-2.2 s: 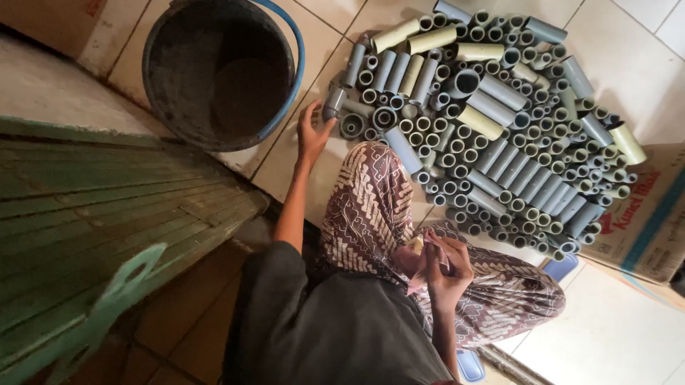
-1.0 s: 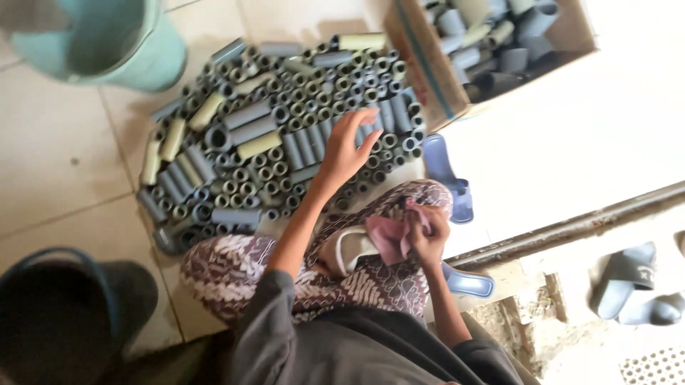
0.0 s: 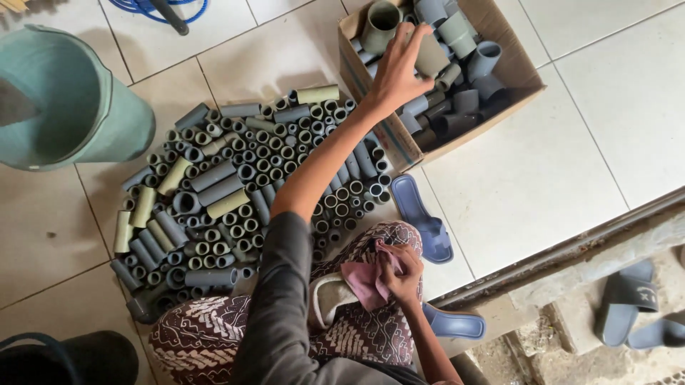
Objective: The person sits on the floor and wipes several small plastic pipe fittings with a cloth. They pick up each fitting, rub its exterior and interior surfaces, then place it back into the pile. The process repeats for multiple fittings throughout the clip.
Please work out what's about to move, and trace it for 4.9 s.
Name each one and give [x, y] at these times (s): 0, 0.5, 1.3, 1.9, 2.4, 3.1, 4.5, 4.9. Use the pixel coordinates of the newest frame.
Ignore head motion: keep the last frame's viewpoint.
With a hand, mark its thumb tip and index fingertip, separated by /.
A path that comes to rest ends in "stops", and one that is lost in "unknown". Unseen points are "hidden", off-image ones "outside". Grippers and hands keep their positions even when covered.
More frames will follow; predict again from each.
wide grey-beige pipe coupling: [430, 56] [332, 250] [260, 371] [266, 379] [270, 382] [247, 371] [258, 352] [266, 364]
pink wiping cloth: [369, 280] [369, 286] outside outside outside outside outside outside
left hand: [430, 74]/[430, 37] [310, 267]/[316, 228] [238, 372]/[245, 318] [257, 384]/[251, 338] outside/[258, 334] outside/[230, 334] [261, 372]/[217, 326] outside/[251, 337]
right hand: [386, 255]/[383, 249] [392, 256]/[393, 256] outside outside/[274, 377] outside/[263, 380] outside outside outside

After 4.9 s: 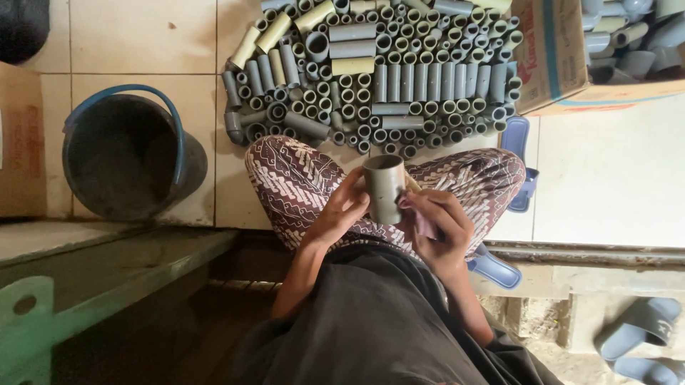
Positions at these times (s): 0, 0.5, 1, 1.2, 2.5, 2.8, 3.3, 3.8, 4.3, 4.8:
wide grey-beige pipe coupling: [385, 189] [400, 200] [392, 188] [388, 184] [369, 140] [379, 146] [378, 137] [379, 141] [371, 148] [378, 147]
pink wiping cloth: [420, 218] [433, 205] [424, 205] [425, 192] [390, 166] [406, 155] [398, 176] [399, 175] [396, 178] [401, 172]
left hand: [367, 199]/[376, 165] [393, 214]/[394, 177] [399, 208]/[383, 169] [382, 190]/[375, 166] [371, 151]/[355, 126] [377, 158]/[365, 134] [371, 143]/[359, 115] [378, 151]/[353, 120] [365, 143]/[364, 132] [377, 156]/[362, 141]
right hand: [409, 205]/[408, 197] [431, 194]/[421, 183] [414, 191]/[404, 184] [415, 174]/[408, 167] [382, 162]/[375, 148] [405, 150]/[394, 134] [388, 166]/[385, 158] [390, 166]/[385, 157] [388, 168]/[384, 161] [394, 157]/[388, 149]

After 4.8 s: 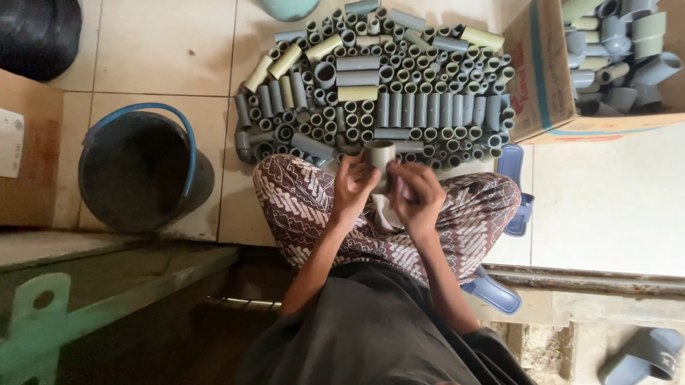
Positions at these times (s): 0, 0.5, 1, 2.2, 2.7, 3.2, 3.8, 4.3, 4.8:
wide grey-beige pipe coupling: [381, 165] [387, 180] [383, 172] [383, 176] [386, 181] [386, 179] [382, 171] [391, 194] [398, 195]
pink wiping cloth: [404, 188] [411, 184] [403, 212] [413, 187] [417, 187] [411, 189] [383, 212] [397, 251] [422, 215]
left hand: [381, 174]/[366, 160] [389, 185]/[375, 172] [374, 177]/[368, 146] [380, 189]/[369, 161] [388, 191]/[369, 156] [386, 192]/[373, 167] [370, 184]/[363, 155] [367, 197]/[385, 166] [397, 217]/[385, 182]
right hand: [397, 174]/[391, 167] [405, 167]/[400, 162] [393, 200]/[387, 194] [404, 171]/[399, 165] [407, 170]/[400, 161] [404, 171]/[395, 163] [379, 197]/[365, 189] [397, 246]/[391, 241] [418, 199]/[413, 189]

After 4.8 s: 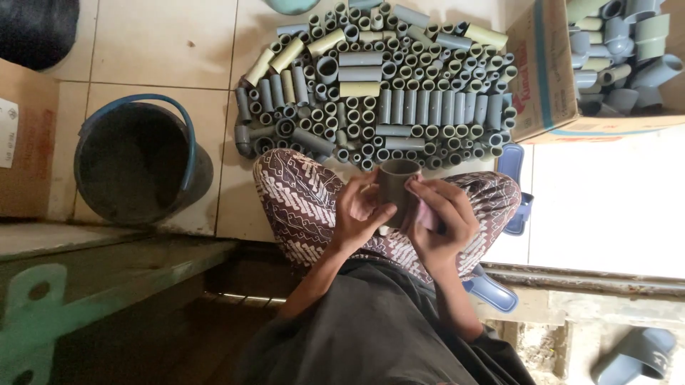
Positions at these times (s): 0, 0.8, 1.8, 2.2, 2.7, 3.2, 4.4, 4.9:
wide grey-beige pipe coupling: [397, 191] [387, 175] [391, 179] [386, 178] [394, 205] [378, 177] [382, 182] [375, 166]
pink wiping cloth: [422, 212] [408, 219] [403, 220] [401, 219] [433, 214] [423, 216] [381, 229] [399, 217]
left hand: [395, 213]/[384, 178] [381, 190]/[369, 151] [380, 192]/[376, 160] [378, 192]/[367, 160] [381, 199]/[392, 177] [359, 163]/[375, 159] [386, 161]/[384, 154] [389, 162]/[352, 141]
right hand: [418, 195]/[413, 185] [403, 207]/[397, 201] [399, 209]/[394, 203] [399, 210]/[392, 199] [433, 192]/[438, 186] [420, 207]/[425, 198] [387, 211]/[380, 212] [414, 203]/[407, 204]

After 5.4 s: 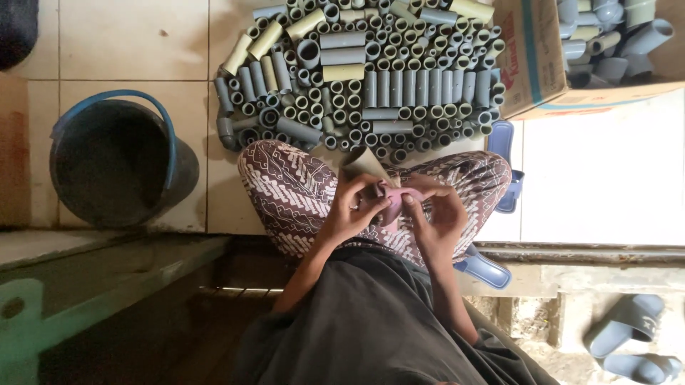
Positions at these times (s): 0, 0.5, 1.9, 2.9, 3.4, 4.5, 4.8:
wide grey-beige pipe coupling: [365, 170] [357, 164] [384, 167] [387, 174] [380, 169] [389, 179] [393, 173]
pink wiping cloth: [393, 204] [406, 193] [402, 207] [398, 217] [392, 213] [384, 246] [375, 234]
left hand: [390, 201]/[384, 187] [393, 203]/[385, 190] [386, 180]/[388, 159] [393, 188]/[395, 167] [389, 186]/[388, 165] [392, 193]/[372, 152] [398, 188]/[380, 133]
right hand: [400, 194]/[415, 195] [429, 201]/[422, 204] [395, 211]/[393, 212] [412, 198]/[418, 207] [400, 205]/[401, 198] [385, 221]/[373, 210] [388, 214]/[376, 197]

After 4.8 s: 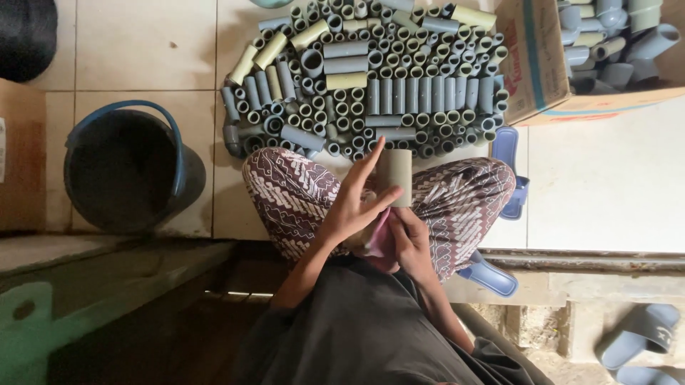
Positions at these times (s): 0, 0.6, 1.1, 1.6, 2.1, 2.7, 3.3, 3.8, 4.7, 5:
wide grey-beige pipe coupling: [395, 179] [400, 179] [401, 176] [396, 167] [398, 172] [411, 175] [409, 173] [404, 176] [400, 187] [406, 175]
left hand: [400, 193]/[382, 138] [392, 199]/[391, 141] [410, 194]/[391, 140] [395, 180]/[389, 137] [404, 187]/[377, 141] [419, 203]/[395, 139] [412, 200]/[392, 152] [401, 201]/[396, 152] [401, 214]/[401, 143] [400, 196]/[383, 151]
right hand: [392, 218]/[380, 202] [394, 218]/[386, 205] [401, 219]/[391, 223] [398, 222]/[392, 191] [409, 211]/[402, 201] [405, 221]/[393, 214] [413, 224]/[396, 205] [401, 222]/[389, 240] [394, 228]/[386, 205] [406, 219]/[394, 214]

